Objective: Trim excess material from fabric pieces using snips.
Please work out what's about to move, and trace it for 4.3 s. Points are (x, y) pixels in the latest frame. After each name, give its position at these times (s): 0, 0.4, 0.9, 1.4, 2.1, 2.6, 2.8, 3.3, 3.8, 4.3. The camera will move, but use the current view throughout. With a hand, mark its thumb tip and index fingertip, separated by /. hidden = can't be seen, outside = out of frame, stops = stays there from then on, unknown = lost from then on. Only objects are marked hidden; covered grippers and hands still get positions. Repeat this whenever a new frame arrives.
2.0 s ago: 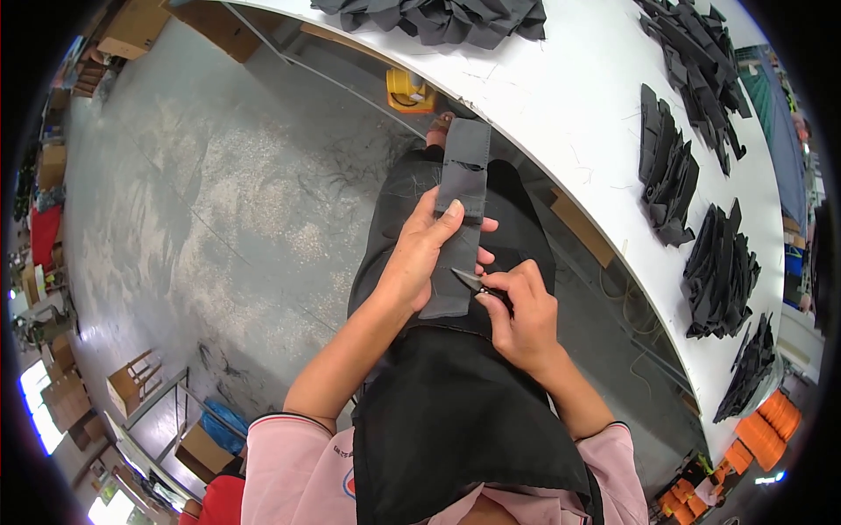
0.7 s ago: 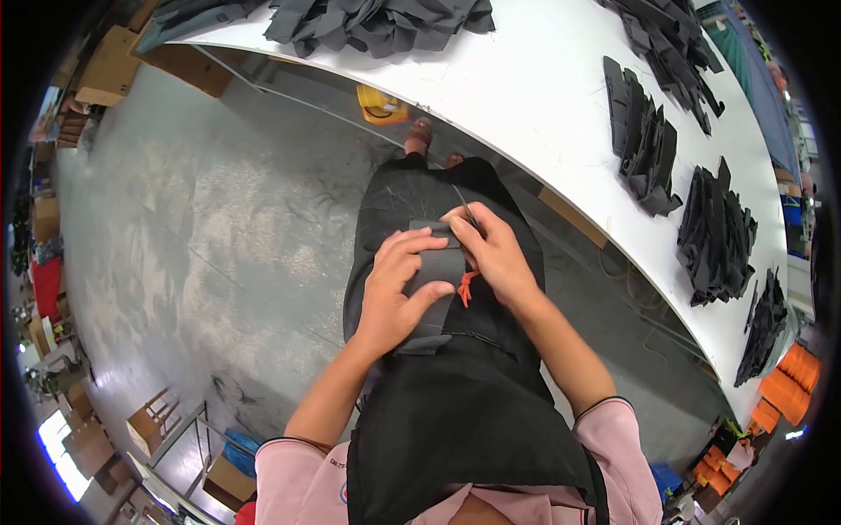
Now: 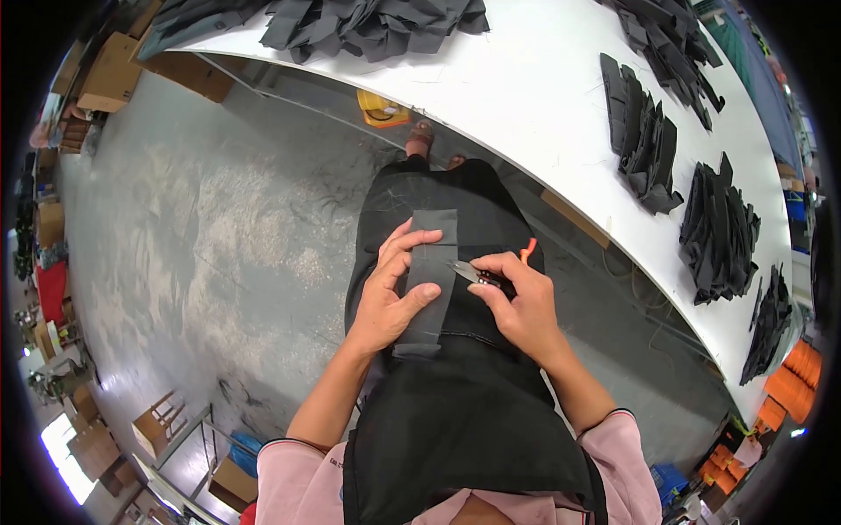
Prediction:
black thread snips with orange cord: (481, 277) (468, 275) (476, 270) (457, 307) (494, 260) (484, 266) (488, 268) (462, 268) (485, 266) (498, 264)
grey sewn fabric strip: (428, 280) (430, 280) (432, 281) (428, 270) (425, 260) (435, 267) (434, 265) (432, 265) (439, 266) (447, 279)
left hand: (444, 291)/(438, 261) (443, 296)/(442, 270) (443, 289)/(442, 272) (411, 205)/(432, 217) (428, 258)/(426, 273) (438, 265)/(431, 283) (436, 268)/(429, 285) (443, 273)/(431, 280) (445, 277)/(431, 285) (440, 267)/(441, 284)
right hand: (477, 283)/(480, 267) (464, 283)/(470, 263) (467, 275)/(474, 263) (451, 305)/(439, 284) (477, 265)/(489, 243) (479, 271)/(484, 252) (485, 273)/(492, 253) (462, 272)/(465, 252) (476, 269)/(484, 254) (470, 261)/(477, 239)

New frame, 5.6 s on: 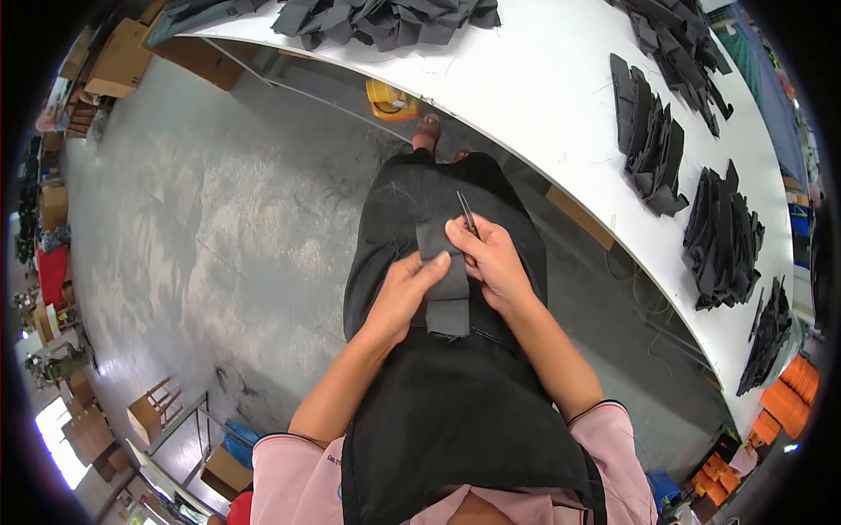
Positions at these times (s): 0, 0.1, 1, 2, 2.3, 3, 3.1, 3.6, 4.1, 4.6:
black thread snips with orange cord: (470, 223) (484, 237) (484, 280) (469, 292) (463, 295) (499, 295) (496, 271) (575, 238) (577, 212) (594, 194)
grey sewn fabric strip: (447, 277) (437, 275) (429, 274) (437, 277) (441, 278) (439, 283) (442, 257) (518, 171) (524, 163) (510, 65)
left hand: (445, 256)/(459, 258) (429, 245)/(442, 248) (424, 240)/(435, 249) (432, 245)/(444, 254) (438, 249)/(449, 259) (431, 248)/(455, 262) (430, 230)/(439, 238) (502, 137)/(502, 148) (523, 129)/(518, 148) (495, 99)/(500, 90)
right hand: (448, 238)/(449, 237) (465, 240)/(476, 227) (470, 288)/(478, 270) (463, 300)/(479, 281) (456, 300)/(469, 284) (476, 296)/(487, 275) (482, 271)/(487, 261) (556, 227)/(539, 232) (559, 206)/(543, 211) (594, 180)/(580, 184)

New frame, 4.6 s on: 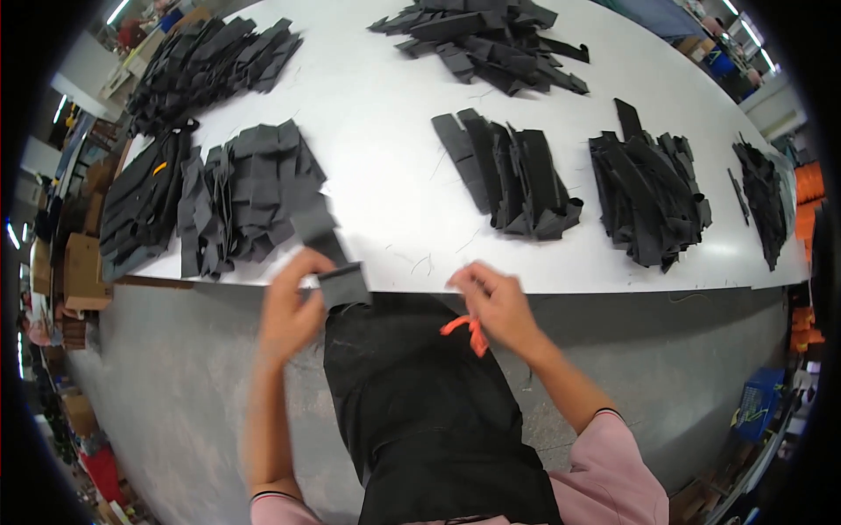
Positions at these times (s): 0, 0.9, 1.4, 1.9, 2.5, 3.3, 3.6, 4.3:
black thread snips with orange cord: (468, 289) (487, 256) (440, 280) (430, 300) (421, 352) (399, 384) (401, 379) (397, 390)
black and grey sewn fabric strip: hidden (464, 240) (415, 273) (406, 312) (390, 370) (386, 398) (388, 400) (391, 404)
left hand: (330, 288)/(330, 276) (473, 258)/(444, 217) (435, 320)/(409, 267) (397, 330)/(392, 305) (352, 333)/(377, 347) (346, 350)/(378, 369) (350, 352)/(382, 372) (357, 355)/(377, 374)
right hand: (459, 279)/(453, 287) (468, 262)/(471, 221) (411, 306)/(413, 266) (433, 308)/(416, 286) (394, 355)/(392, 340) (408, 388)/(390, 374) (411, 386)/(396, 372) (409, 396)/(394, 384)

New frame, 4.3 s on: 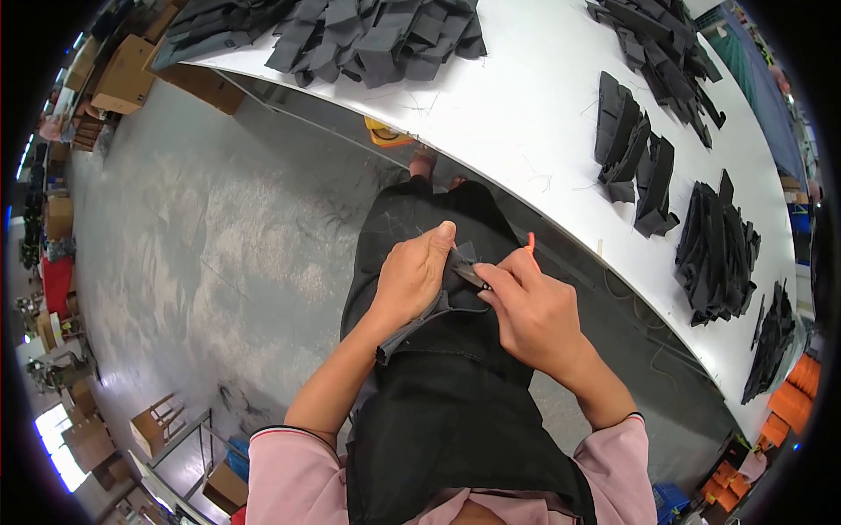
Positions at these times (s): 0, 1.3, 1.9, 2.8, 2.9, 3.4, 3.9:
black thread snips with orange cord: (482, 281) (473, 299) (471, 301) (498, 278) (499, 281) (487, 271) (481, 295)
black and grey sewn fabric strip: (449, 297) (428, 319) (432, 320) (452, 296) (450, 295) (454, 283) (435, 255)
left hand: (449, 224)/(444, 258) (452, 238)/(449, 286) (456, 243)/(453, 290) (446, 283)/(462, 272) (444, 283)/(460, 273) (453, 305)/(457, 274) (444, 287)/(428, 243)
right hand: (488, 293)/(487, 272) (484, 309)/(486, 293) (482, 313)/(474, 297) (482, 277)/(494, 286) (480, 280)/(491, 289) (479, 269)/(477, 265) (480, 303)/(481, 277)

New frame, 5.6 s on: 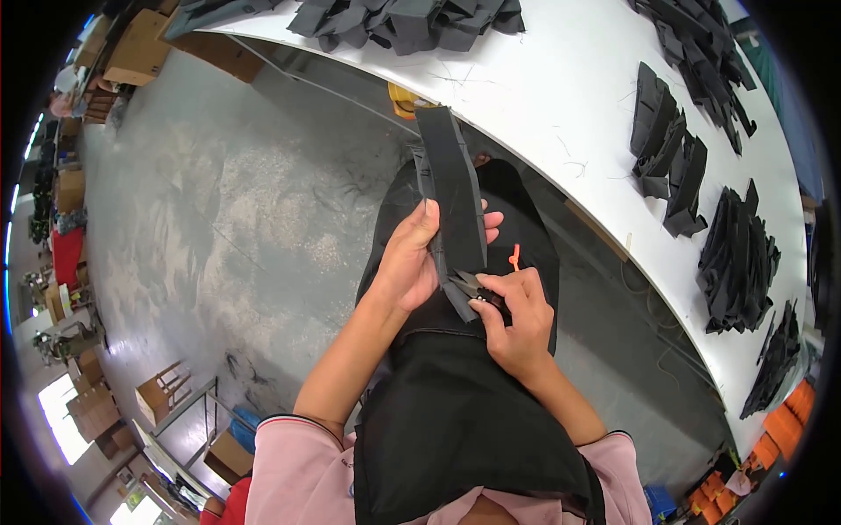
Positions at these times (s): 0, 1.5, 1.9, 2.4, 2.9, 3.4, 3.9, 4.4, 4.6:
black thread snips with orange cord: (480, 294) (517, 276) (503, 271) (501, 278) (502, 287) (507, 279) (453, 284) (449, 289) (456, 290)
black and grey sewn fabric strip: (453, 210) (447, 218) (451, 223) (455, 229) (460, 241) (442, 238) (435, 240) (441, 243) (448, 243)
left hand: (425, 195)/(467, 195) (427, 220)/(452, 211) (430, 225)/(455, 217) (435, 232)/(456, 232) (440, 237)/(461, 239) (427, 236)/(452, 244) (436, 236)/(442, 263) (445, 241)/(456, 268) (452, 243)/(469, 267)
right hand: (477, 297)/(486, 277) (511, 279)/(520, 264) (503, 279)/(510, 262) (499, 287)/(507, 270) (500, 295)/(508, 276) (501, 289)/(510, 269) (449, 291)/(456, 273) (445, 293)/(451, 276) (453, 301)/(453, 285)

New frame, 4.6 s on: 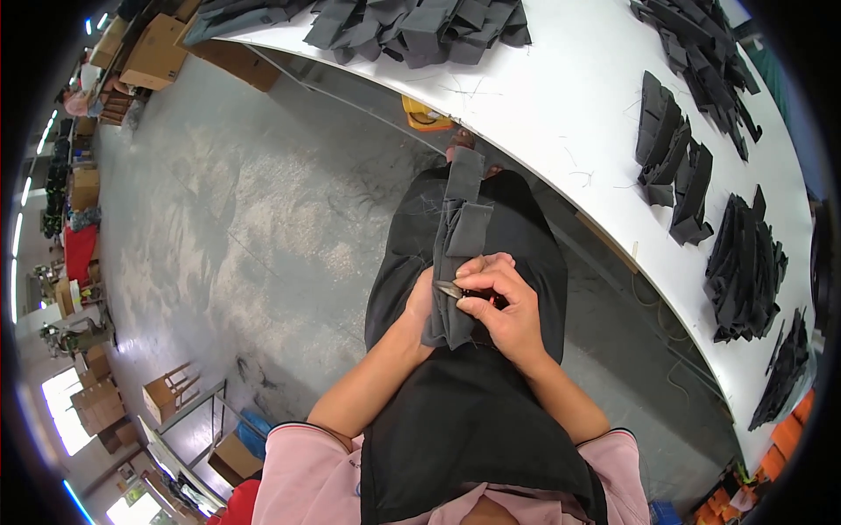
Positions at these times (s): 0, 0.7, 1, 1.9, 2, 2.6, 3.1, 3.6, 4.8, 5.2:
black thread snips with orange cord: (465, 294) (483, 291) (501, 294) (519, 265) (521, 261) (501, 259) (511, 263) (554, 243) (543, 257) (551, 262)
black and grey sewn fabric strip: (459, 249) (464, 246) (466, 259) (463, 269) (462, 270) (472, 270) (478, 270) (486, 296) (488, 287) (489, 286)
left hand: (463, 249)/(478, 273) (470, 250)/(495, 268) (456, 242)/(476, 232) (464, 251)/(476, 252) (465, 253)/(476, 252) (480, 267)/(487, 260) (481, 269)/(487, 266) (486, 265)/(508, 238) (496, 268)/(508, 241) (496, 271)/(507, 244)
right hand: (462, 305)/(462, 289) (468, 298)/(479, 280) (472, 283)/(482, 268) (514, 272)/(523, 249) (514, 266)/(521, 246) (502, 267)/(510, 248) (512, 270)/(519, 253) (522, 252)/(523, 246) (538, 262)/(544, 245) (544, 267)/(550, 251)

